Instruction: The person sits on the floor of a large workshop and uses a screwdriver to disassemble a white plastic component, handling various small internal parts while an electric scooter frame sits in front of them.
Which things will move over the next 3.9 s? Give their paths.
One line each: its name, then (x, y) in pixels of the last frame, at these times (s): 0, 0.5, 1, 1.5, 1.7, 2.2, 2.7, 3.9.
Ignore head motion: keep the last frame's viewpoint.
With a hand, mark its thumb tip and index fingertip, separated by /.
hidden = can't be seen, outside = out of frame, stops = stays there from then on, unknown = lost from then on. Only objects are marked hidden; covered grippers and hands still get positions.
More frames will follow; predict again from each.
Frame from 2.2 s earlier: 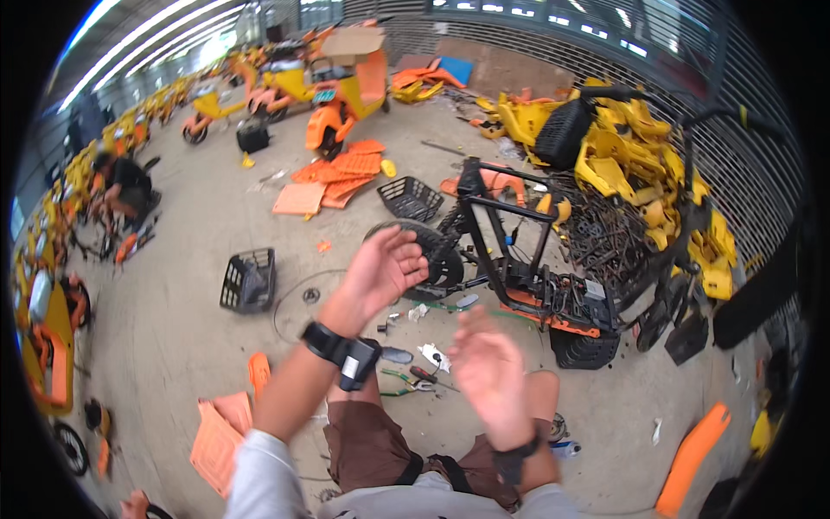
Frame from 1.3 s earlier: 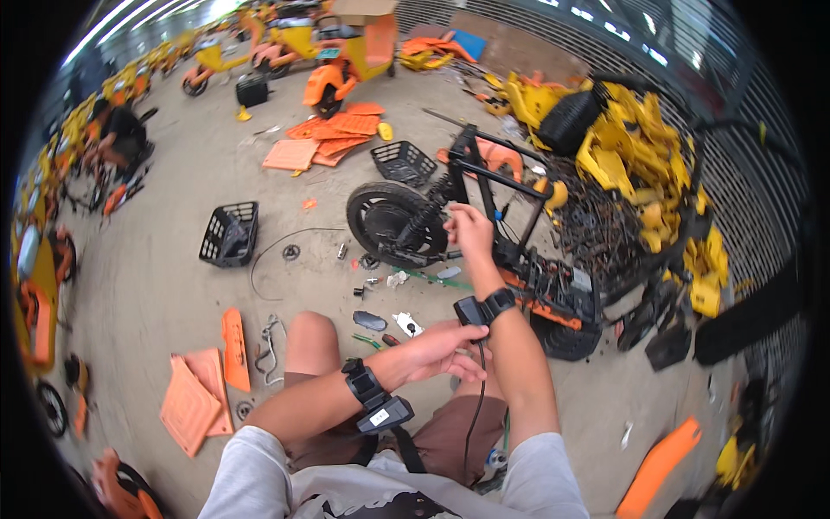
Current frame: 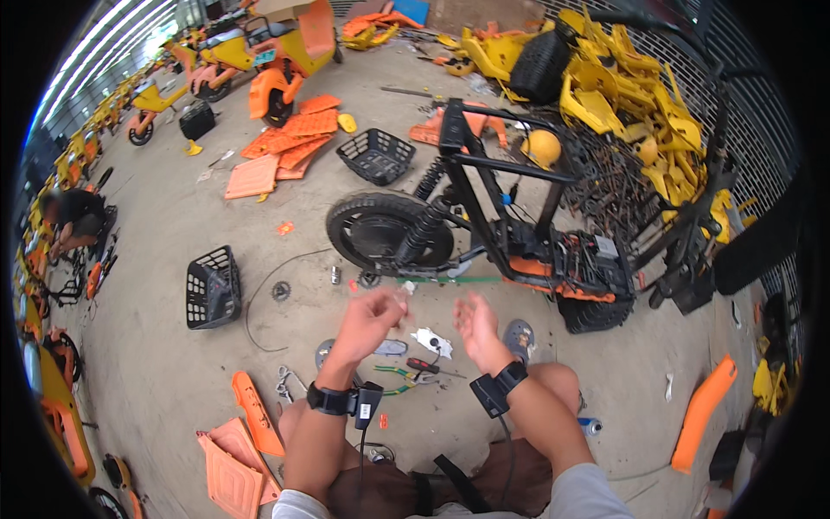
white plastic lamp unit with cable: (432, 343) (432, 343) (432, 343) (432, 343) (432, 343) (432, 343) (432, 343) (396, 283)
red and black handled screwdriver: (428, 367) (428, 367) (428, 367) (428, 367) (428, 367) (420, 364) (424, 345) (433, 377)
left hand: (410, 310)/(415, 302) (428, 322)/(431, 325) (431, 338)/(433, 336) (422, 354)/(425, 349) (385, 335)/(385, 334) (365, 309)/(367, 319) (373, 305)/(378, 308) (399, 301)/(416, 299)
right hand: (470, 295)/(462, 294) (427, 383)/(434, 375) (412, 369)/(420, 358) (415, 380)/(426, 369) (408, 385)/(424, 370) (415, 387)/(424, 365) (418, 359)/(425, 348) (426, 397)/(417, 361)

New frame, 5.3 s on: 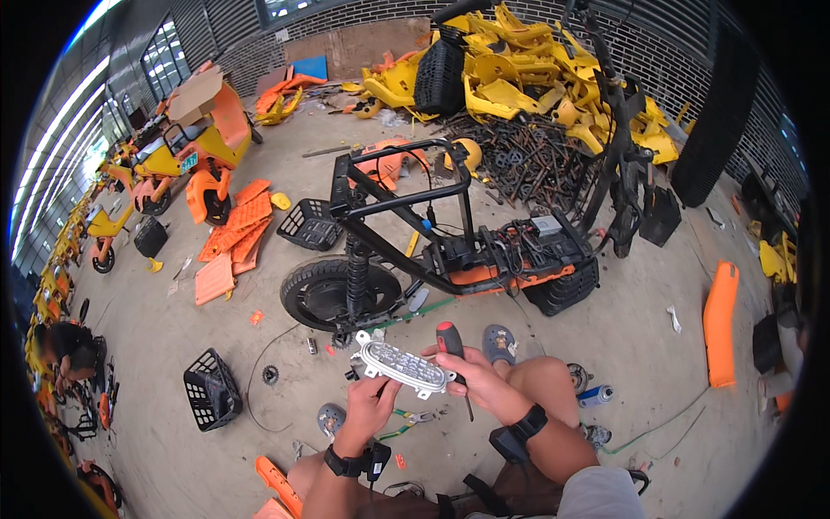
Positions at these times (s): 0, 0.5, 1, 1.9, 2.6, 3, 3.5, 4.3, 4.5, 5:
white plastic lamp unit with cable: (403, 366) (403, 365) (413, 362) (411, 366) (413, 361) (432, 353) (424, 359) (395, 346) stops
red and black handled screwdriver: (455, 359) (457, 366) (456, 362) (446, 372) (442, 370) (446, 370) (453, 364) stops
left hand: (396, 381)/(397, 380) (402, 378)/(402, 372) (409, 376)/(406, 371) (406, 379)/(403, 377) (406, 375)/(400, 367) (409, 371)/(406, 364) (398, 380)/(401, 365) (379, 357)/(391, 363) (380, 356)/(394, 364) (385, 363)/(397, 366)
right hand: (439, 357)/(426, 356) (436, 367)/(421, 367) (435, 361)/(428, 362) (424, 380)/(424, 382) (425, 378)/(421, 376) (430, 377)/(432, 376) (448, 352)/(432, 350) (443, 360)/(427, 352) (441, 360)/(428, 352) (438, 357)/(427, 361)

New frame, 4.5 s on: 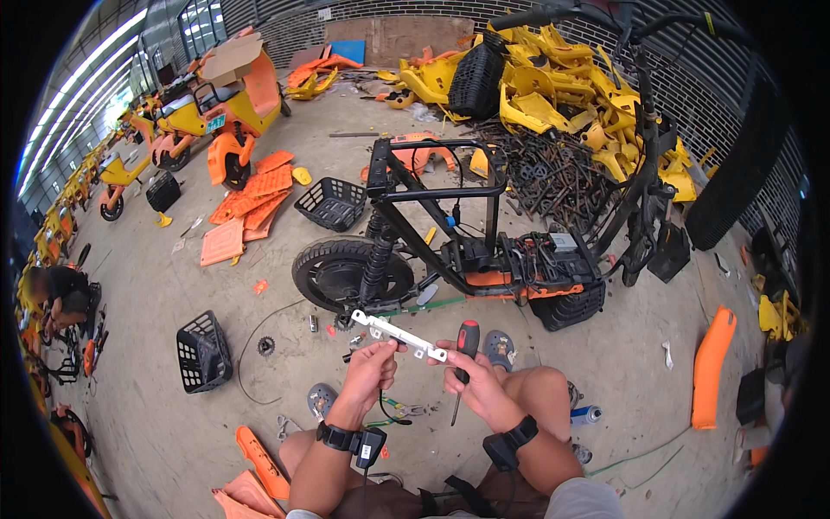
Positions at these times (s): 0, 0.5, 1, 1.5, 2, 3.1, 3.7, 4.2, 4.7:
white plastic lamp unit with cable: (399, 336) (397, 338) (400, 339) (397, 339) (410, 349) (408, 349) (379, 328) (373, 344) (366, 348)
red and black handled screwdriver: (464, 361) (464, 361) (465, 360) (467, 359) (462, 362) (451, 366) (477, 349) (459, 347) (449, 345)
left hand: (392, 342)/(404, 352) (395, 349)/(406, 354) (400, 351)/(401, 356) (399, 350)/(395, 352) (400, 354)/(398, 339) (408, 364)/(404, 363) (384, 347)/(381, 344) (373, 353)/(375, 345) (375, 354)/(367, 338)
right hand: (452, 354)/(439, 345) (450, 351)/(437, 353) (451, 350)/(439, 352) (456, 345)/(443, 345) (453, 345)/(439, 347) (425, 380)/(422, 354) (467, 336)/(460, 338) (444, 352)/(447, 340) (435, 373)/(442, 336)

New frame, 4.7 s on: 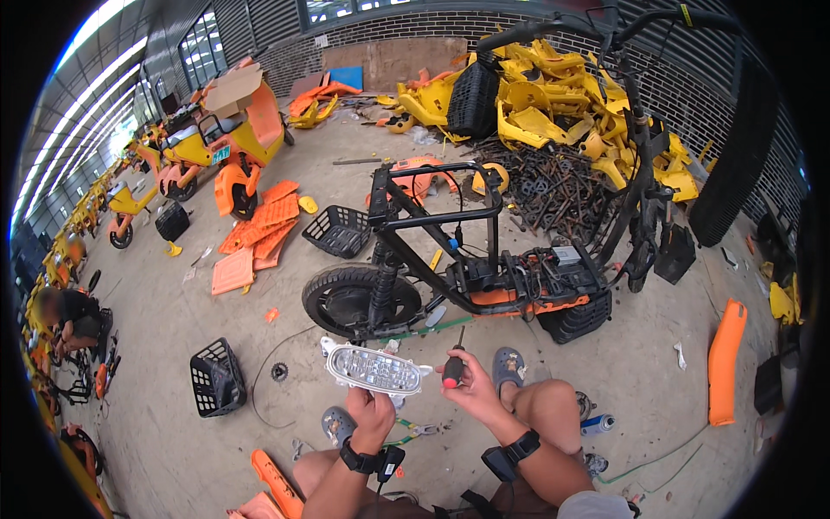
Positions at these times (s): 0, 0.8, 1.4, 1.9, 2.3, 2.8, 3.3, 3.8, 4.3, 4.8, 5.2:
white plastic lamp unit with cable: (375, 370) (389, 371) (389, 372) (384, 370) (373, 351) (386, 357) (395, 392) (420, 410) (440, 436) (425, 436) (415, 424)
red and black handled screwdriver: (455, 363) (446, 364) (449, 362) (453, 360) (443, 358) (494, 382) (547, 414) (484, 393) (486, 396) (474, 400) (490, 428)
left hand: (383, 375)/(375, 360) (394, 378)/(400, 357) (395, 379)/(397, 357) (388, 378)/(397, 355) (377, 363)/(376, 347) (368, 356)/(392, 344) (398, 408)/(400, 381) (419, 431)/(422, 413) (427, 447)/(444, 426) (404, 407)/(439, 414) (388, 409)/(400, 391)
right hand: (443, 391)/(448, 355) (452, 400)/(436, 364) (444, 387)/(439, 375) (447, 385)/(442, 373) (448, 389)/(441, 377) (507, 405)/(503, 385) (550, 437)/(555, 390) (471, 405)/(472, 380) (468, 406)/(470, 382) (461, 408)/(462, 386) (487, 434)/(481, 420)

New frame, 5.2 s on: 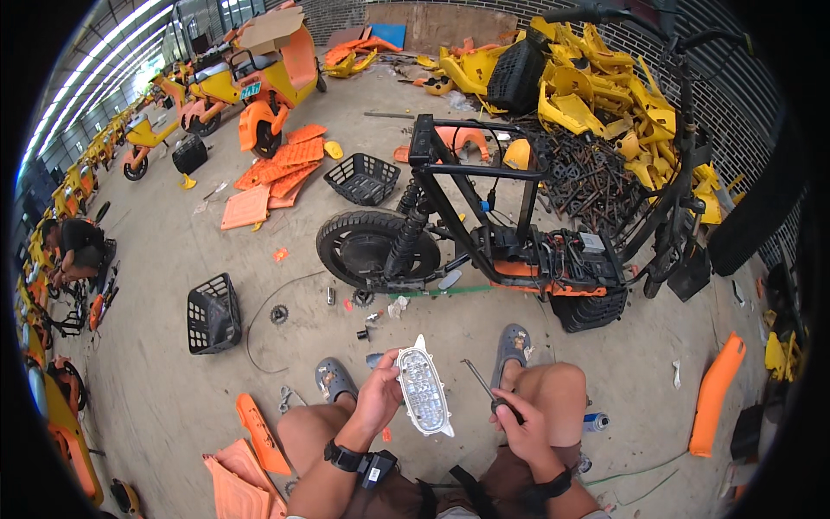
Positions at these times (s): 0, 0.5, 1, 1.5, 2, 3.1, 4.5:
red and black handled screwdriver: (499, 404) (488, 404) (485, 404) (482, 404) (481, 405) (478, 409) (474, 413)
left hand: (397, 367)/(412, 349) (406, 363)/(421, 353) (414, 368)/(419, 351) (412, 369)/(415, 352) (415, 371)/(413, 353) stops
right hand: (496, 409)/(491, 393) (483, 413)/(486, 394) (480, 412)/(484, 393) (478, 412)/(481, 394) (478, 414)/(482, 395) (473, 417)/(478, 397) (468, 423)/(472, 401)

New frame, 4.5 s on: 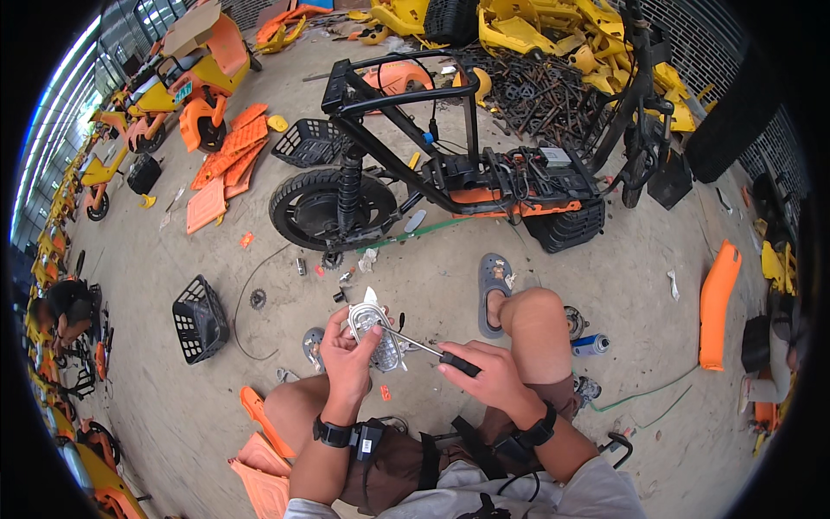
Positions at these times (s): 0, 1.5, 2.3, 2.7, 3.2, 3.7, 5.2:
white plastic lamp unit with cable: (375, 333) (368, 326) (362, 319) stops
red and black handled screwdriver: (449, 358) (443, 361) (451, 347) (451, 335) (456, 326) (449, 330) (446, 330)
right hand: (445, 370)/(443, 345) (445, 374)/(434, 349) (485, 353)/(472, 330) (494, 341)/(482, 319) (506, 325)/(499, 312) (499, 329)/(485, 321) (479, 344)/(490, 306)

